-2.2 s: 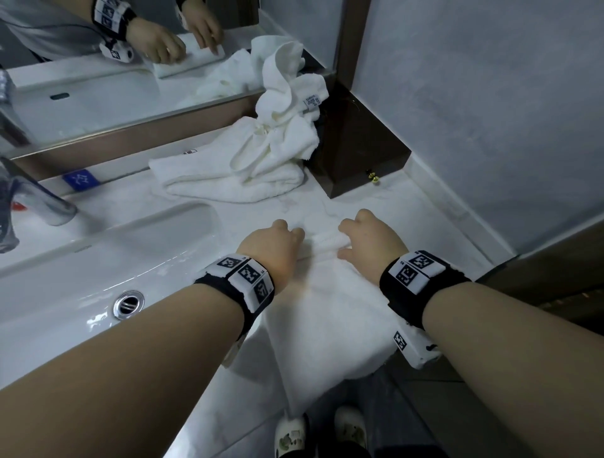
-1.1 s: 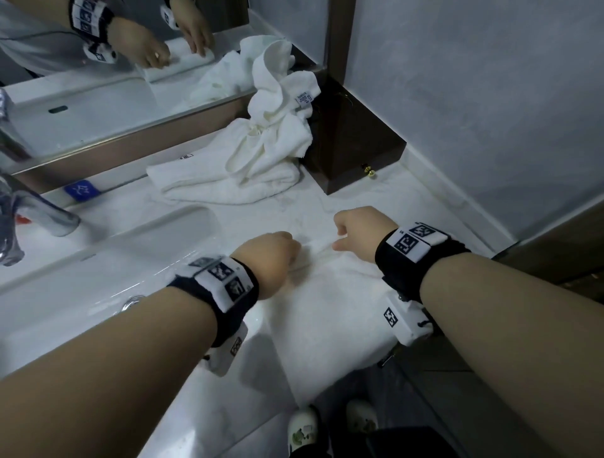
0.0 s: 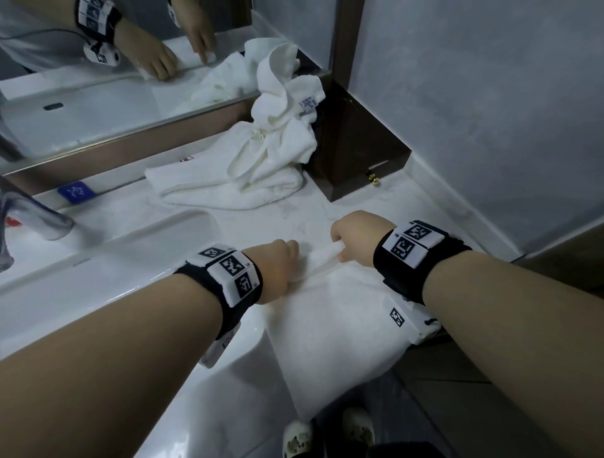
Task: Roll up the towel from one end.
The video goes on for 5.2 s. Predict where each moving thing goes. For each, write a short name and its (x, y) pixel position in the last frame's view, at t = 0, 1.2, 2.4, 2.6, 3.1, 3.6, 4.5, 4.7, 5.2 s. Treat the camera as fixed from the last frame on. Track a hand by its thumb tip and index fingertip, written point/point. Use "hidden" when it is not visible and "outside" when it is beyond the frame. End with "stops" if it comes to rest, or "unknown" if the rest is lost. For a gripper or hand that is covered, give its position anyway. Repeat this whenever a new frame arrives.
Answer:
white hand towel: (328, 316) (325, 310) (338, 318) (338, 323) (333, 320) (335, 311) (339, 298) (344, 302) (339, 314)
left hand: (278, 273)/(282, 263) (282, 255)/(280, 257) (285, 272)/(294, 262) (282, 281)/(296, 271) (295, 285)/(295, 263) (283, 264)/(294, 248) (304, 260)/(299, 247) (307, 265)/(300, 255) (297, 274)/(298, 256)
right hand: (340, 251)/(339, 239) (360, 240)/(349, 242) (355, 254)/(358, 241) (359, 261)/(359, 251) (356, 264)/(362, 258) (354, 247)/(342, 240) (371, 247)/(365, 217) (379, 269)/(377, 261) (343, 358)/(320, 305)

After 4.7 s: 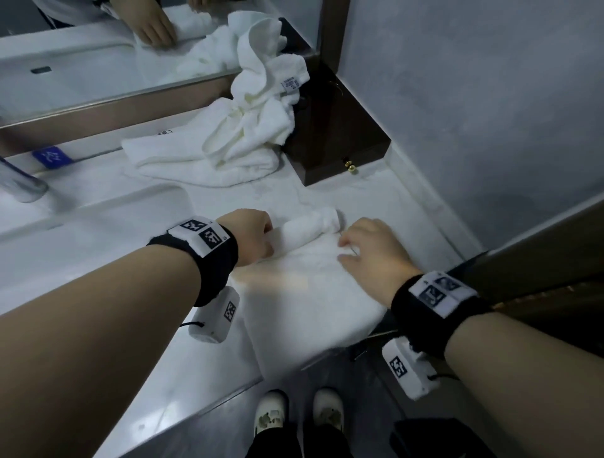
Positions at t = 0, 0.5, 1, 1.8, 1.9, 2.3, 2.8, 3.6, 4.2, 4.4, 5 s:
white hand towel: (304, 283) (297, 294) (299, 302) (310, 299) (310, 298) (312, 290) (314, 280) (317, 286) (324, 292) stops
left hand: (271, 245)/(268, 236) (260, 253)/(264, 236) (262, 254)/(265, 238) (274, 262)/(276, 255) (273, 264)/(271, 254) (273, 266)/(265, 256) (253, 252)/(261, 234) (276, 259)/(277, 228) (272, 274)/(288, 245) (271, 278)/(284, 247) (293, 261)/(292, 243)
right hand: (341, 254)/(340, 247) (293, 335)/(277, 284) (306, 309)/(294, 285) (324, 254)/(325, 242) (329, 255)/(327, 244) (329, 245)/(321, 238) (330, 227)/(324, 217) (341, 229)/(336, 226) (329, 244)/(320, 223) (327, 242)/(315, 227) (332, 247)/(323, 240)

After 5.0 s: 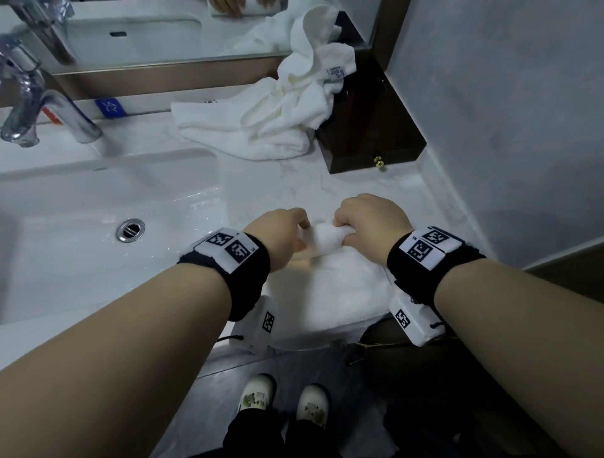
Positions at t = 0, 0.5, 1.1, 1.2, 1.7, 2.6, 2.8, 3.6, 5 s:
white hand towel: (326, 279) (328, 281) (325, 286) (325, 285) (320, 286) (295, 264) (296, 265) (291, 265) (290, 268)
left hand: (302, 240)/(305, 224) (298, 253)/(309, 228) (309, 254)/(308, 231) (301, 258)/(307, 239) (290, 269)/(287, 252) (255, 212)/(272, 191) (254, 214)/(277, 185) (263, 221)/(238, 171) (243, 223)/(230, 214)
right hand: (343, 235)/(335, 227) (334, 239)/(341, 235) (339, 261)/(335, 239) (340, 262)/(337, 242) (333, 259)/(334, 243) (326, 209)/(314, 200) (326, 207)/(313, 197) (323, 209)/(315, 201) (325, 209)/(316, 202)

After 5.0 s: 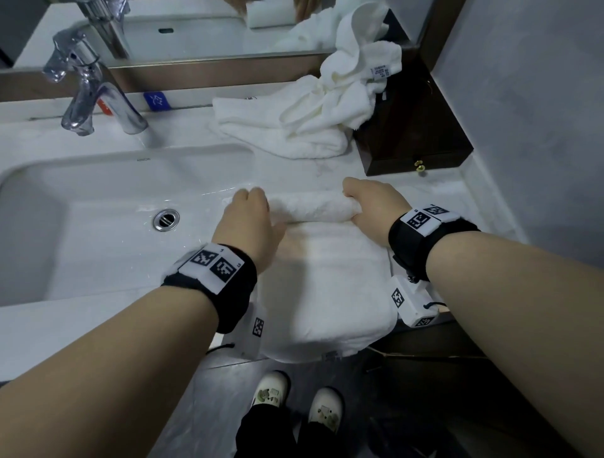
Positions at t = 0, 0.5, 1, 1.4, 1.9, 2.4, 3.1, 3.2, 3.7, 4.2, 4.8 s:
white hand towel: (321, 269) (323, 269) (324, 274) (325, 276) (324, 278) (325, 278) (332, 276) (332, 276) (336, 281) stops
left hand: (278, 220)/(265, 210) (291, 207)/(296, 192) (288, 216)/(293, 198) (281, 221)/(291, 208) (274, 231)/(290, 217) (301, 226)/(306, 210) (292, 236)/(305, 204) (289, 235)/(308, 208) (325, 263)/(317, 211) (329, 281)/(322, 216) (338, 279)/(326, 214)
right hand: (361, 212)/(352, 204) (373, 222)/(350, 209) (368, 219)/(346, 198) (365, 222)/(351, 200) (361, 234)/(355, 217) (365, 228)/(353, 220) (368, 230)/(357, 224) (359, 230)/(357, 224) (351, 241)/(341, 209) (356, 249)/(349, 238) (352, 252)/(355, 231)

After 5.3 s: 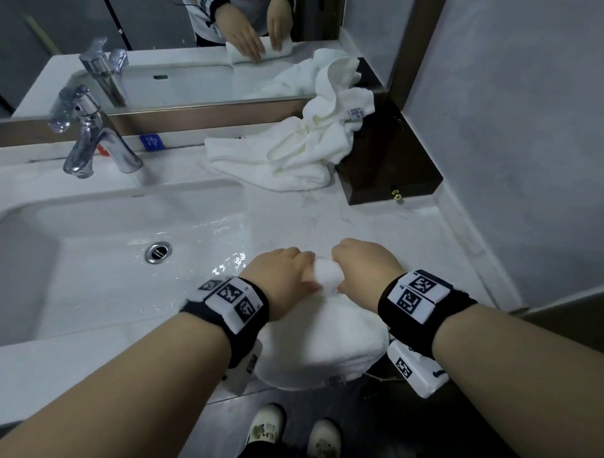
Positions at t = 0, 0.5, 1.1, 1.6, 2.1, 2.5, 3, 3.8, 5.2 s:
white hand towel: (324, 310) (325, 309) (316, 275) (319, 275) (323, 282) (334, 291) (337, 295) (330, 283) (333, 295)
left hand: (321, 280)/(314, 251) (315, 280)/(299, 260) (297, 237)/(284, 225) (314, 253)/(306, 207) (329, 293)/(319, 234) (334, 310)/(325, 249) (331, 315)/(328, 255) (309, 241)/(309, 217) (305, 272)/(324, 228)
right hand: (339, 279)/(339, 266) (345, 271)/(338, 260) (334, 309)/(333, 268) (331, 308)/(333, 267) (331, 306)/(333, 265) (354, 280)/(357, 287) (338, 260)/(324, 232) (346, 243)/(346, 222) (356, 262)/(353, 240)

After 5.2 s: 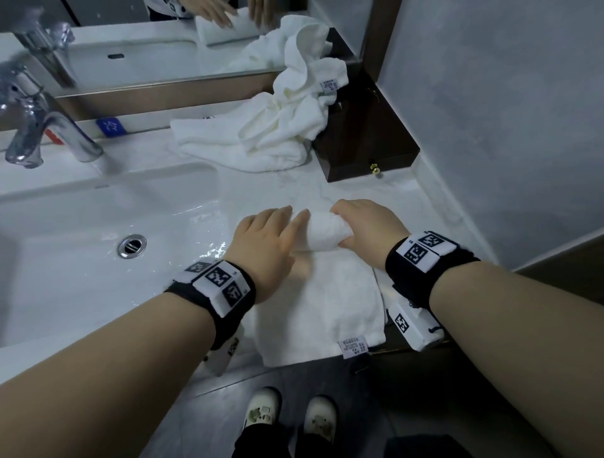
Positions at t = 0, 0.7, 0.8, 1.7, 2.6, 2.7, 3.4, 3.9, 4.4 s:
white hand towel: (316, 274) (308, 263) (304, 249) (305, 229) (317, 236) (319, 238) (322, 252) (322, 259) (319, 257)
left hand: (287, 253)/(302, 206) (298, 249)/(288, 219) (291, 236)/(283, 210) (286, 217)/(288, 179) (279, 235)/(295, 207) (278, 238)/(297, 207) (284, 271)/(311, 217) (304, 278)/(316, 225) (304, 260)/(294, 229)
right hand: (338, 238)/(334, 217) (321, 266)/(319, 208) (310, 272)/(306, 215) (276, 307)/(257, 280) (292, 320)/(275, 284) (298, 313)/(280, 288) (335, 235)/(334, 207) (339, 257)/(337, 232) (342, 260)/(342, 237)

